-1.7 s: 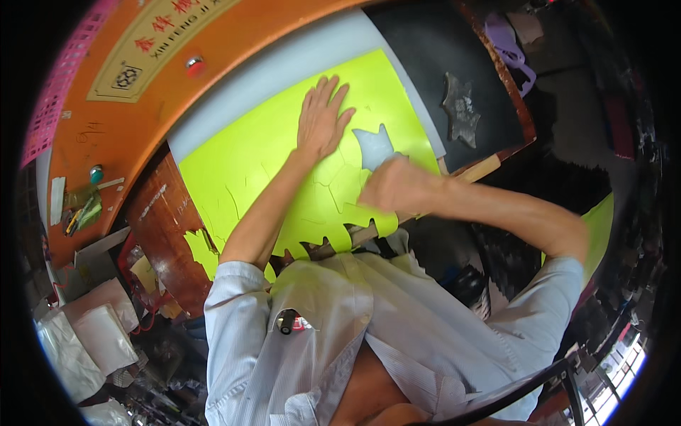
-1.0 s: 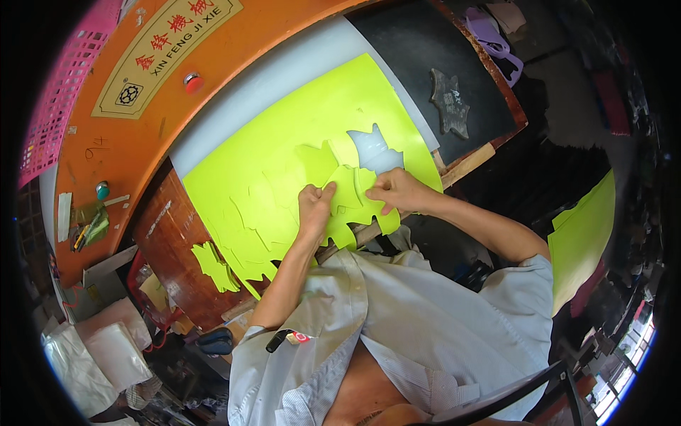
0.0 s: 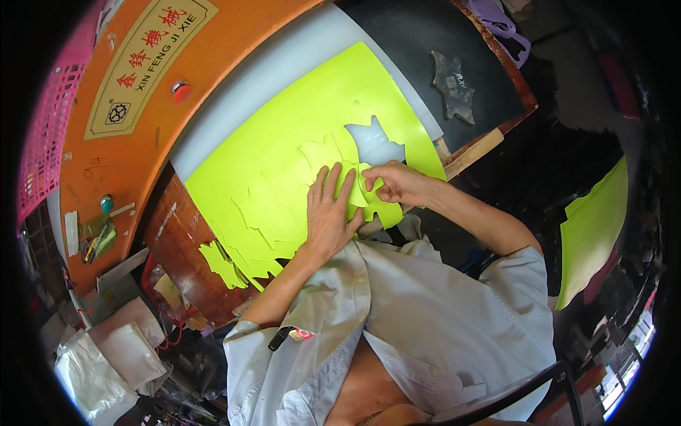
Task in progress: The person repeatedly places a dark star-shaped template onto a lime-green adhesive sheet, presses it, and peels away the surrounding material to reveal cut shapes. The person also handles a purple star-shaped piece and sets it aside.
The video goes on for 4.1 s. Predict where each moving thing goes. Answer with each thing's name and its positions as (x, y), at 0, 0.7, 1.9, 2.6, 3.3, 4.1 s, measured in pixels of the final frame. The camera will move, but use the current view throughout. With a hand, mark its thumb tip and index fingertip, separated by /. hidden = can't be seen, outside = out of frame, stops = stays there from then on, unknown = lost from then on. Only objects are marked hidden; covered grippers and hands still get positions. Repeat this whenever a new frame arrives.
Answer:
bunch of lime-green star cutouts: (347, 190) (355, 180) (340, 188) (334, 166) (342, 176) (386, 244)
left hand: (358, 209)/(353, 171) (346, 189)/(347, 182) (333, 202)/(320, 179) (343, 169)/(348, 168) (361, 200)/(363, 188) (371, 245)/(388, 222)
right hand: (363, 174)/(366, 188) (372, 176)/(380, 195) (358, 177)/(352, 170) (361, 176)/(361, 175) (380, 181)/(385, 184) (370, 180)/(394, 196)

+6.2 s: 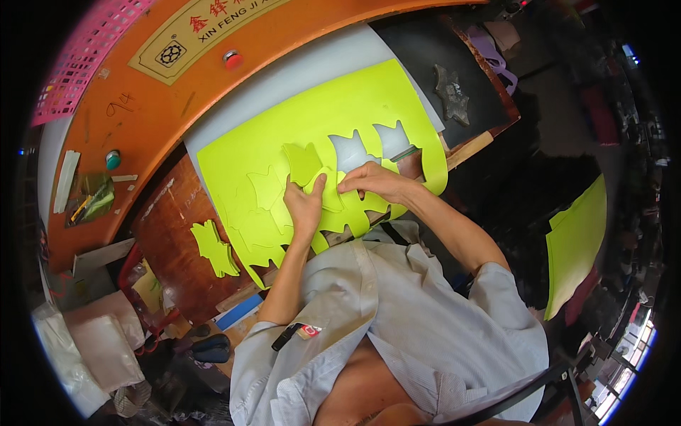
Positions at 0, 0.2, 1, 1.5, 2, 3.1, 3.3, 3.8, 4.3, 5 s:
bunch of lime-green star cutouts: (317, 189) (320, 192) (316, 174) (307, 174) (301, 185) (306, 206) (307, 207) (274, 218) (185, 222) (276, 206)
left hand: (321, 175)/(309, 170) (319, 181)/(312, 179) (302, 188)/(298, 182) (324, 187)/(320, 193) (313, 195)/(316, 193) (312, 209)/(315, 203) (310, 205)/(316, 203) (261, 213)/(278, 209) (187, 226)/(185, 218) (294, 214)/(270, 210)
right hand: (339, 188)/(341, 194) (334, 194)/(333, 193) (342, 187)/(341, 183) (345, 177)/(340, 176) (329, 172)/(331, 185) (332, 169)/(342, 174) (333, 167)/(338, 174) (313, 165)/(317, 175) (318, 163)/(319, 176) (327, 162)/(328, 177)

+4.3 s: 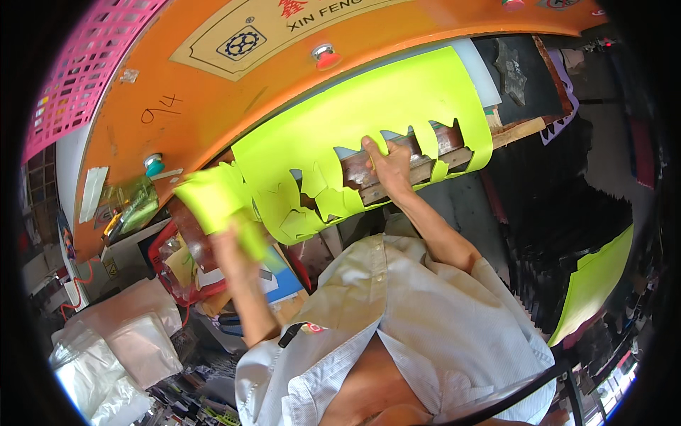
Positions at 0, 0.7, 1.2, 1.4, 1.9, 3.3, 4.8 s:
bunch of lime-green star cutouts: (221, 208) (317, 183) (315, 179) (316, 181) (297, 222) (310, 227) (278, 196)
left hand: (224, 214)/(221, 201) (336, 193)/(310, 185) (328, 184)/(309, 179) (329, 188)/(322, 182) (301, 231)/(292, 221) (324, 239)/(321, 234) (285, 199)/(278, 193)
right hand: (364, 141)/(363, 152) (375, 141)/(374, 156) (377, 142)/(375, 157) (378, 142)/(375, 156) (377, 137)/(376, 153) (336, 168)/(347, 179) (308, 190)/(314, 178)

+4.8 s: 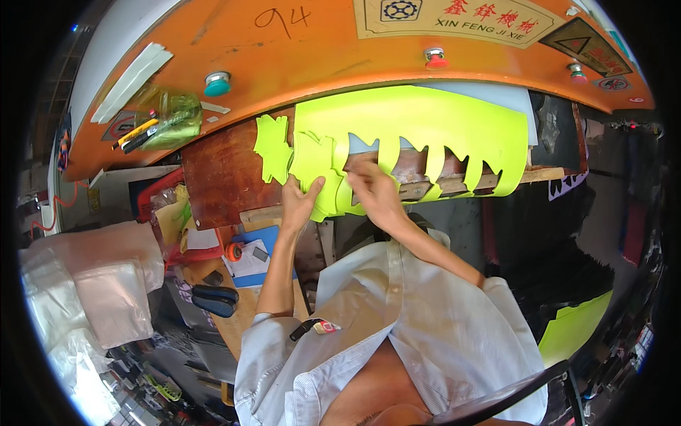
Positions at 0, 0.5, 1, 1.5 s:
bunch of lime-green star cutouts: (315, 173) (320, 177) (304, 188) (266, 237)
left hand: (323, 178)/(313, 170) (321, 179)/(321, 179) (306, 198)/(307, 190) (264, 245)/(269, 230)
right hand: (351, 175)/(357, 166) (341, 154)/(329, 170) (339, 156)/(333, 177) (340, 152)/(337, 173)

